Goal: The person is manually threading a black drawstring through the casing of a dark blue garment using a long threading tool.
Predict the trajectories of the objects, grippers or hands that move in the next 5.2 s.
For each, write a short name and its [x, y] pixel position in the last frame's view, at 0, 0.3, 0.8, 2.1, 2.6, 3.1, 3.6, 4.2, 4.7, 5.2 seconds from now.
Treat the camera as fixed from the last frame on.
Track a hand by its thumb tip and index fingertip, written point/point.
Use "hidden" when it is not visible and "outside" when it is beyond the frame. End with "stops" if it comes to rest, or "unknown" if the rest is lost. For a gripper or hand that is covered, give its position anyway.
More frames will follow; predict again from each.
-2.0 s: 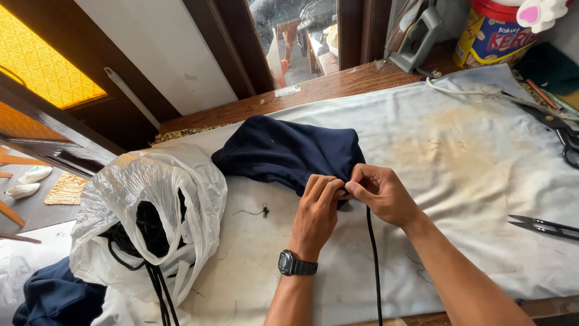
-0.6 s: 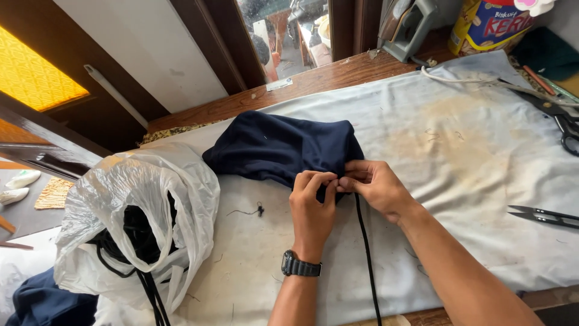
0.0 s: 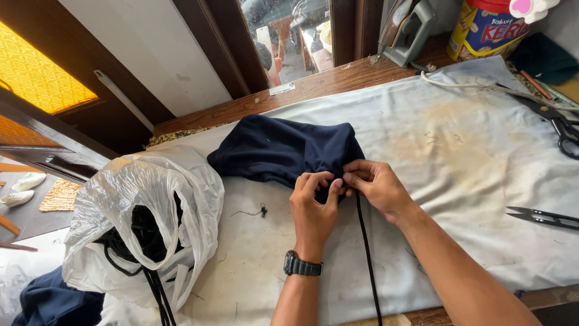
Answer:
left hand: [339, 179]/[333, 177] [340, 180]/[334, 176] [339, 181]/[333, 175] [325, 176]/[326, 171] [331, 175]/[322, 168] [334, 178]/[329, 185] [331, 177]/[329, 173] [329, 179]/[326, 180] [339, 184]/[330, 186] [335, 181]/[325, 189]
right hand: [344, 175]/[341, 172] [342, 172]/[343, 174] [341, 174]/[342, 179] [346, 168]/[341, 183] [338, 174]/[336, 184] [339, 175]/[338, 186] [338, 176]/[336, 185] [336, 176]/[338, 192] [338, 175]/[338, 194] [335, 179]/[336, 186]

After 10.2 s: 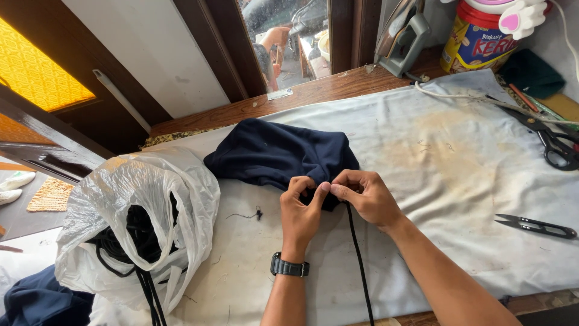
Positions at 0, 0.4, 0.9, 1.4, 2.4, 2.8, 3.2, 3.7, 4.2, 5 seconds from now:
black drawstring: [360, 259] [361, 262] [357, 255] [356, 253] [376, 263] [378, 262] [373, 262] [362, 260] [363, 264] [367, 262]
left hand: [327, 182]/[319, 195] [329, 184]/[320, 195] [326, 186]/[322, 187] [321, 184]/[316, 196] [336, 200]/[321, 208] [337, 202]/[324, 210] [333, 194]/[321, 207] [327, 187]/[319, 203] [327, 187]/[316, 202] [331, 199]/[326, 206]
right hand: [330, 185]/[330, 195] [330, 186]/[331, 198] [330, 181]/[334, 202] [330, 184]/[335, 195] [336, 199]/[348, 210] [337, 202]/[348, 214] [332, 198]/[346, 208] [332, 187]/[340, 206] [334, 191]/[346, 210] [340, 196]/[351, 214]

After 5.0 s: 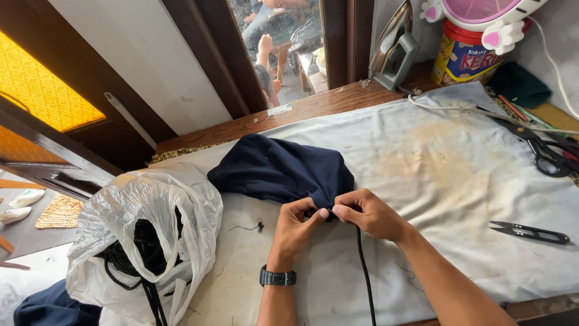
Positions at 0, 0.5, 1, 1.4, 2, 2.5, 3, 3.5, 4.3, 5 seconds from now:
left hand: [329, 210]/[325, 217] [331, 212]/[328, 216] [329, 213]/[323, 217] [335, 210]/[328, 217] [330, 211]/[322, 218] [332, 205]/[322, 220] [330, 205]/[322, 218] [328, 207]/[325, 217] [331, 211]/[327, 221] [325, 196]/[327, 211]
right hand: [337, 206]/[348, 224] [336, 208]/[354, 225] [337, 208]/[352, 226] [333, 206]/[346, 227] [338, 208]/[356, 225] [337, 204]/[350, 223] [331, 211]/[342, 227] [323, 221]/[328, 192] [322, 217]/[325, 210] [323, 209]/[328, 207]

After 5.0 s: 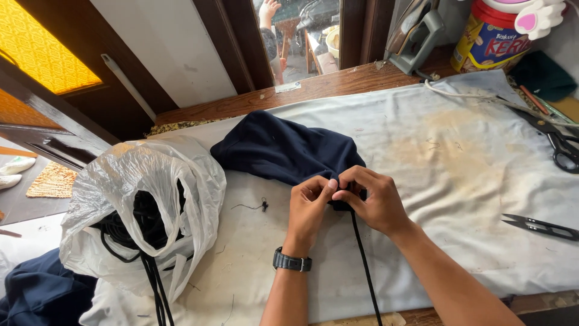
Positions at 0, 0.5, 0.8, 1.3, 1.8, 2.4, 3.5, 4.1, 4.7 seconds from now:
left hand: [337, 177]/[337, 194] [339, 181]/[338, 190] [340, 180]/[341, 190] [332, 174]/[336, 195] [336, 185]/[331, 194] [331, 182]/[331, 188] [336, 179]/[336, 185] [316, 170]/[323, 179] [331, 175]/[330, 186]
right hand: [334, 191]/[339, 190] [336, 192]/[338, 186] [336, 191]/[342, 194] [344, 185]/[344, 184] [335, 195]/[340, 195] [334, 189]/[338, 187] [339, 191]/[341, 184] [335, 195]/[334, 190] [342, 188]/[340, 198]

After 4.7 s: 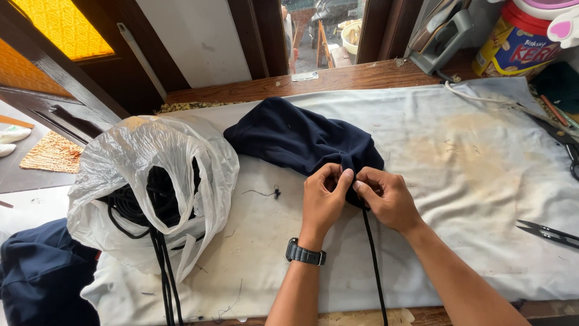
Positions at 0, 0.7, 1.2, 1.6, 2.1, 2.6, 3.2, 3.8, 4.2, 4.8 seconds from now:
left hand: [350, 169]/[347, 180] [355, 173]/[346, 182] [351, 169]/[349, 184] [350, 172]/[350, 183] [358, 169]/[357, 180] [360, 173]/[354, 185] [355, 172]/[356, 180] [364, 177]/[361, 183] [355, 172]/[353, 182] [362, 178]/[358, 191]
right hand: [358, 182]/[355, 192] [358, 174]/[357, 183] [353, 181]/[354, 177] [359, 179]/[359, 171] [355, 182]/[354, 173] [351, 188]/[351, 179] [355, 181]/[354, 171] [359, 181]/[357, 174] [357, 184]/[358, 179] [352, 187]/[347, 174]

